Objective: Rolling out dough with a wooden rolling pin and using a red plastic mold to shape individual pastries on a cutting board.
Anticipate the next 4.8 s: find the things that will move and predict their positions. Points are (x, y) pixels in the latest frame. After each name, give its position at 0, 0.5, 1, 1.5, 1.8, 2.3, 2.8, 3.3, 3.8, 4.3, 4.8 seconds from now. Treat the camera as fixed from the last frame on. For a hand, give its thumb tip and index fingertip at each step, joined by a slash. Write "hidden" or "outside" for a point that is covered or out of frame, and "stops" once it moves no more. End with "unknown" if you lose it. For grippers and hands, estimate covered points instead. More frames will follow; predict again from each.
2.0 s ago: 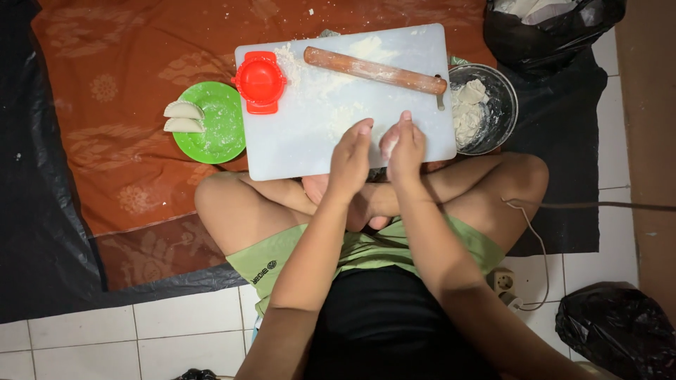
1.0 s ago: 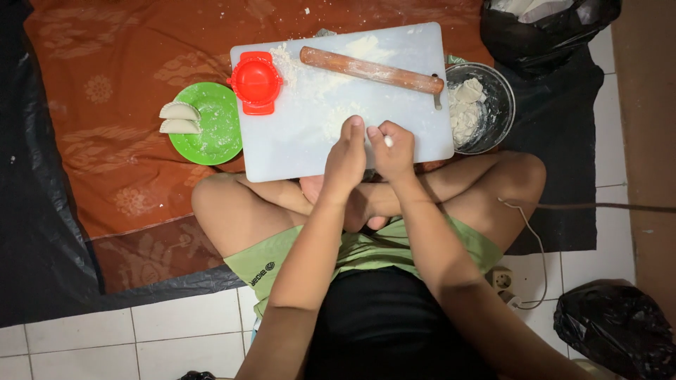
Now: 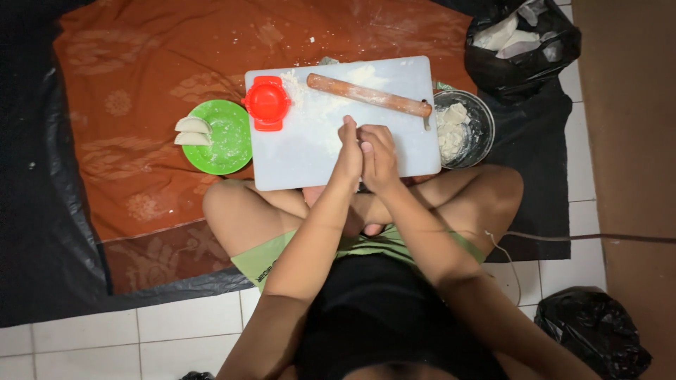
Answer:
small lump of white dough: (341, 140) (337, 138) (333, 135) (370, 147) (391, 154) (328, 147) (350, 147) (372, 147) (334, 152) (386, 147) (334, 146)
left hand: (345, 119)/(352, 125) (353, 130)/(367, 133) (338, 120)/(344, 129) (346, 130)/(349, 128) (351, 137)/(362, 132) (339, 129)/(344, 146) (350, 127)/(353, 127) (363, 145)/(368, 132) (342, 132)/(345, 155) (362, 129)/(372, 135) (338, 136)/(341, 131)
right hand: (369, 141)/(352, 139) (382, 137)/(380, 139) (387, 142)/(366, 118) (374, 143)/(359, 146) (377, 138)/(380, 163) (379, 152)/(359, 140) (375, 141)/(359, 148) (386, 124)/(384, 125) (386, 158)/(357, 139) (369, 134)/(377, 144) (378, 143)/(358, 123)

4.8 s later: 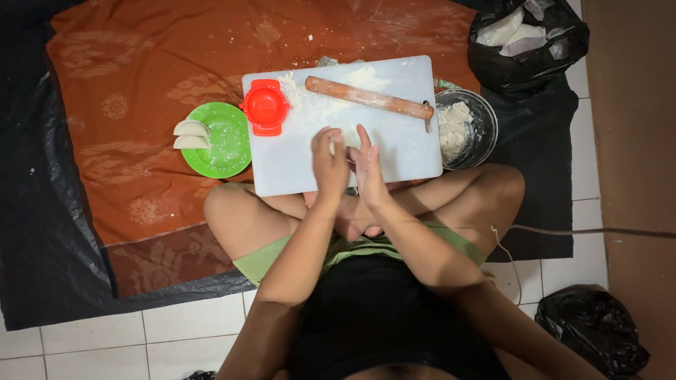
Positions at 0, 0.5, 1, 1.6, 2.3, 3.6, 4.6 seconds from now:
small lump of white dough: (333, 147) (348, 158) (378, 141) (329, 142) (374, 145) (386, 145) (377, 149)
left hand: (337, 137)/(341, 131) (324, 132)/(346, 142) (334, 135)/(344, 129) (318, 120)/(324, 123) (334, 128)/(341, 126) (348, 135)/(356, 133) (340, 132)/(360, 133)
right hand: (378, 145)/(358, 123) (362, 165)/(341, 142) (357, 135)/(370, 144) (384, 144)/(355, 129) (352, 138)/(365, 149) (370, 133)/(373, 152) (362, 135)/(370, 156)

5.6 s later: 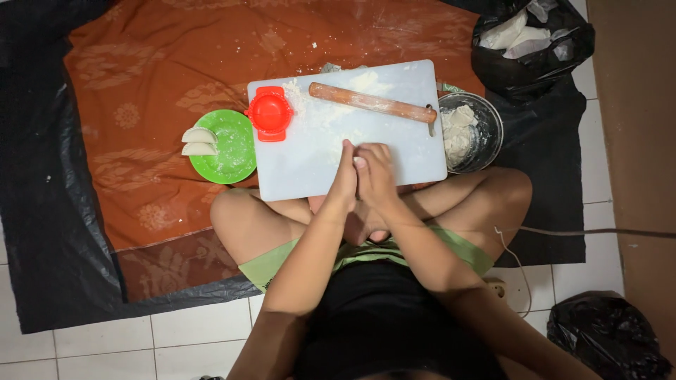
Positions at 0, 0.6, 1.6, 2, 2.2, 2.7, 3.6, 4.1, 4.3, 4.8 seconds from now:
small lump of white dough: hidden hidden (392, 153) (351, 154) (334, 154) (337, 156) (341, 158) (374, 166) (386, 169) (334, 152)
left hand: (343, 139)/(357, 146) (357, 150)/(351, 137) (338, 151)/(359, 143) (334, 135)/(342, 142) (344, 137)/(346, 147) (338, 128)/(358, 130) (327, 136)/(341, 151) (361, 142)/(354, 146) (365, 151)/(367, 158) (342, 137)/(347, 151)
right hand: (361, 158)/(351, 159) (391, 144)/(376, 140) (380, 140)/(381, 159) (391, 153)/(362, 134) (391, 151)/(364, 144) (373, 153)/(360, 156) (390, 164)/(360, 144) (372, 167)/(355, 168) (368, 158)/(378, 172) (388, 166)/(365, 136)

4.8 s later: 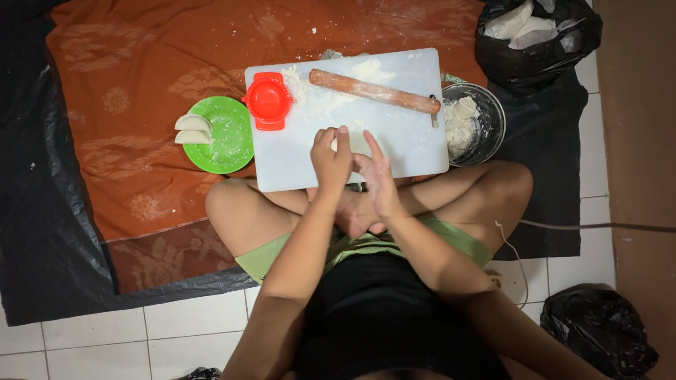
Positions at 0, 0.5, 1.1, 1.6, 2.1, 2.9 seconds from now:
small lump of white dough: (334, 145) (347, 144) (362, 144) (360, 150) (395, 139) (354, 156)
left hand: (343, 129)/(347, 144) (347, 126)/(363, 139) (366, 141)/(361, 130) (346, 125)/(358, 137) (365, 124)/(374, 135) (342, 128)/(352, 148)
right hand: (390, 160)/(366, 129) (367, 161)/(349, 153) (387, 132)/(374, 135) (374, 145)/(354, 132) (380, 128)/(391, 125) (371, 153)/(347, 134)

